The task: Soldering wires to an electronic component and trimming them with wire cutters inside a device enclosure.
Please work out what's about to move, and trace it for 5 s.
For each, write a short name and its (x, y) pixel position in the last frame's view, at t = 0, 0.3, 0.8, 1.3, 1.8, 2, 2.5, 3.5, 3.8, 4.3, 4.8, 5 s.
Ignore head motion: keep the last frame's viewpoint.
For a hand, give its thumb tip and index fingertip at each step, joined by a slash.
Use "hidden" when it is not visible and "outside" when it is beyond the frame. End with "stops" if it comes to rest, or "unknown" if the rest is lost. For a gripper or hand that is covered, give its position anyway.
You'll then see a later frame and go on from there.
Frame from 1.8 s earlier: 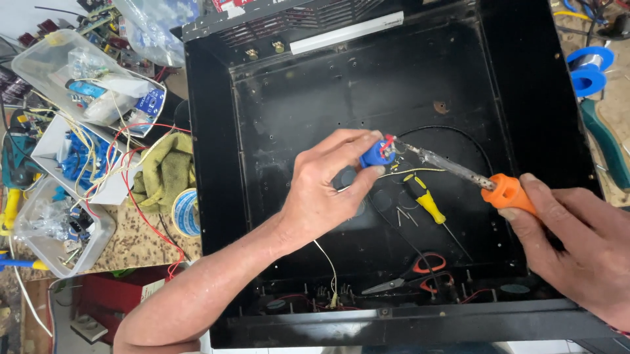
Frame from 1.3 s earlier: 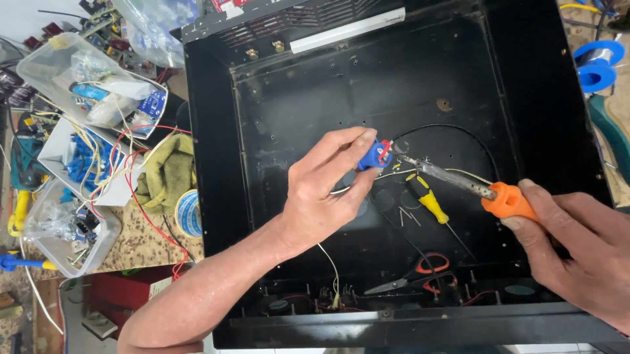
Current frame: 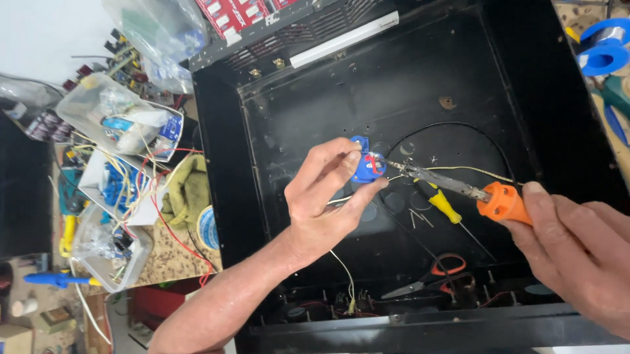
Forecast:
blue plastic connector socket: (367, 165) (368, 164) (366, 163) (367, 161) (368, 160) (367, 160) (366, 157) (371, 161) (350, 159) (340, 160) (352, 155) (344, 161)
orange-handled soldering iron: (485, 197) (479, 199) (477, 202) (474, 205) (478, 202) (481, 198) (488, 185) (508, 170) (512, 184) (498, 197) (501, 193) (505, 190)
short red wire piece: (372, 163) (372, 162) (371, 165) (373, 162) (374, 159) (375, 157) (374, 154) (390, 157) (359, 158) (348, 163) (369, 160) (357, 162)
left hand: (383, 179)/(360, 160) (381, 175)/(360, 162) (379, 174)/(359, 162) (380, 174)/(360, 161) (380, 174)/(361, 157) (380, 174)/(360, 158) (374, 170)/(357, 144) (373, 175)/(369, 149) (356, 175)/(350, 141) (349, 173)/(342, 137) (349, 173)/(324, 108) (346, 172)/(346, 150)
right hand: (517, 232)/(528, 189) (510, 235)/(522, 196) (504, 237)/(516, 194) (498, 238)/(510, 193) (505, 234)/(512, 188) (513, 235)/(520, 188) (519, 210)/(526, 167) (535, 196)/(541, 156) (541, 208)/(539, 161) (527, 219)/(527, 173) (527, 220)/(532, 171) (529, 220)/(534, 168)

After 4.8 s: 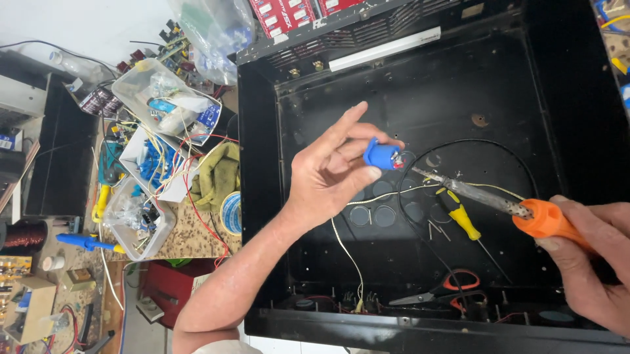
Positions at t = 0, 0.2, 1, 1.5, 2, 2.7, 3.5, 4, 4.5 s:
blue plastic connector socket: (382, 155) (374, 159) (385, 168) (387, 170) (395, 164) (397, 162) (392, 167) (389, 167) (386, 168)
orange-handled soldering iron: (523, 213) (527, 212) (519, 214) (513, 214) (508, 212) (497, 215) (505, 214) stops
short red wire piece: (398, 162) (386, 162) (395, 178) (397, 179) (402, 172) (404, 176) (398, 177) stops
left hand: (377, 172)/(362, 109) (374, 171)/(378, 149) (381, 164)/(380, 162) (383, 166)/(384, 166) (384, 170)/(392, 162) (389, 168)/(394, 164) (382, 167)/(384, 163) (364, 157)/(382, 157) (357, 160)/(382, 158)
right hand: (546, 243)/(557, 196) (549, 244)/(560, 193) (545, 242)/(556, 198) (536, 243)/(548, 199) (544, 230)/(553, 205) (518, 245)/(538, 202) (531, 245)/(544, 205) (535, 249)/(540, 200) (531, 243)/(543, 202)

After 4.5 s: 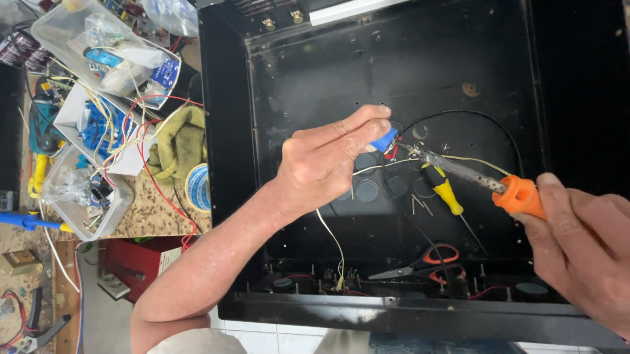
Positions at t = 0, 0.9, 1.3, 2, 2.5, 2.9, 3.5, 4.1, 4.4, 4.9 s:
blue plastic connector socket: (385, 139) (382, 141) (382, 143) (384, 140) (387, 141) (385, 139) (385, 140) (387, 141) (388, 141) (371, 132)
orange-handled soldering iron: (501, 189) (498, 193) (495, 194) (490, 193) (492, 193) (492, 194) (487, 193) (486, 193) (490, 191) (526, 161)
short red wire piece: (393, 151) (387, 155) (388, 155) (389, 153) (390, 154) (390, 152) (389, 152) (389, 155) (390, 155) (388, 184)
right hand: (525, 219)/(543, 178) (521, 219)/(534, 180) (517, 223)/(530, 179) (513, 224)/(528, 183) (514, 220)/(529, 181) (515, 221)/(530, 183) (512, 225)/(520, 182) (510, 222)/(524, 178) (513, 225)/(527, 176) (548, 190)/(571, 150)

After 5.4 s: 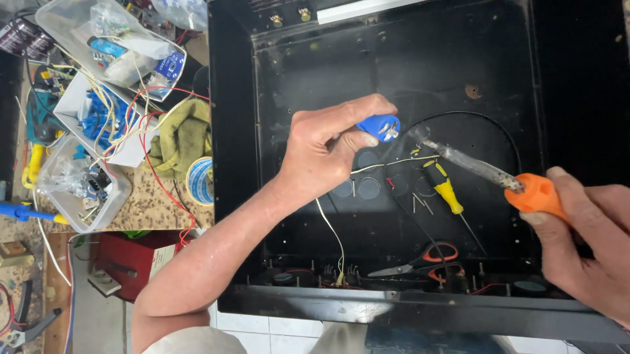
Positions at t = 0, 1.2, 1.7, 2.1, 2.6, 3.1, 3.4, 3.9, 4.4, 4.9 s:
blue plastic connector socket: (379, 127) (392, 144) (389, 142) (389, 142) (389, 138) (388, 138) (388, 139) (389, 138) (393, 142) (378, 124)
orange-handled soldering iron: (517, 188) (514, 186) (511, 191) (509, 189) (500, 187) (496, 187) (497, 185) (495, 186) (508, 181) (529, 174)
left hand: (374, 129)/(390, 114) (380, 137)/(407, 142) (379, 132)/(402, 141) (382, 131)/(400, 143) (383, 133)/(400, 142) (381, 134)/(398, 143) (383, 133)/(400, 141) (382, 133)/(401, 140) (388, 148)/(404, 145) (385, 142)/(393, 113)
right hand: (535, 214)/(553, 168) (532, 214)/(552, 168) (532, 220)/(551, 171) (530, 217)/(547, 173) (521, 217)/(531, 175) (518, 219)/(530, 177) (520, 218)/(529, 174) (519, 219)/(528, 171) (534, 207)/(548, 164) (543, 203)/(565, 157)

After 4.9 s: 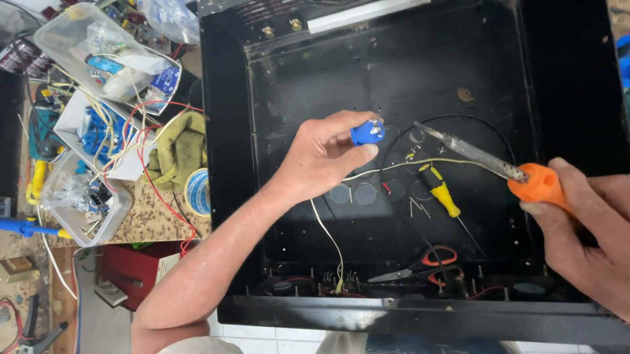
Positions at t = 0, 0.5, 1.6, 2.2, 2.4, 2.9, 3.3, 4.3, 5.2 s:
blue plastic connector socket: (367, 133) (375, 140) (386, 137) (382, 141) (382, 144) (380, 142) stops
orange-handled soldering iron: (521, 177) (506, 181) (507, 188) (509, 188) (510, 190) (496, 193) (493, 195) (490, 192) (486, 190)
right hand: (535, 207)/(555, 160) (522, 208)/(542, 164) (525, 222)/(541, 167) (525, 220)/(541, 170) (523, 216)/(546, 172) (513, 220)/(524, 178) (515, 224)/(516, 181) (514, 225)/(519, 176) (505, 223)/(518, 172)

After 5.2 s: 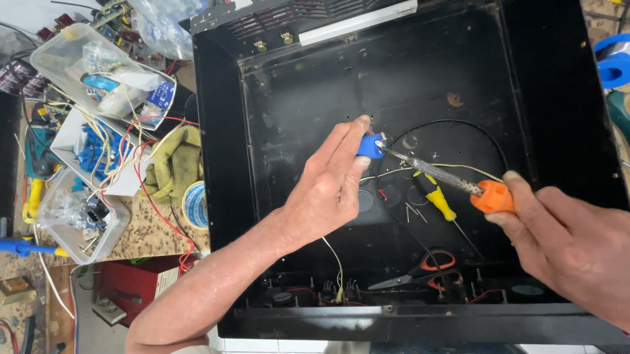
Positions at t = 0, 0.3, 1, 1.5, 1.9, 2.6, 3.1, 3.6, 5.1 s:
orange-handled soldering iron: (478, 192) (488, 182) (482, 181) (490, 181) (484, 185) (488, 185) (479, 189) (485, 182) (494, 199)
left hand: (366, 160)/(369, 123) (363, 157)/(368, 123) (365, 157)/(373, 125) (364, 153)/(374, 123) (366, 155)/(370, 118) (367, 157)/(365, 117) (365, 157)/(365, 120) (367, 157)/(368, 121) (371, 164)/(386, 133)
right hand: (498, 224)/(508, 173) (510, 213)/(522, 168) (509, 219)/(510, 167) (514, 216)/(523, 166) (506, 216)/(516, 169) (515, 221)/(520, 176) (498, 221)/(511, 171) (504, 212)/(523, 173) (517, 235)/(531, 191)

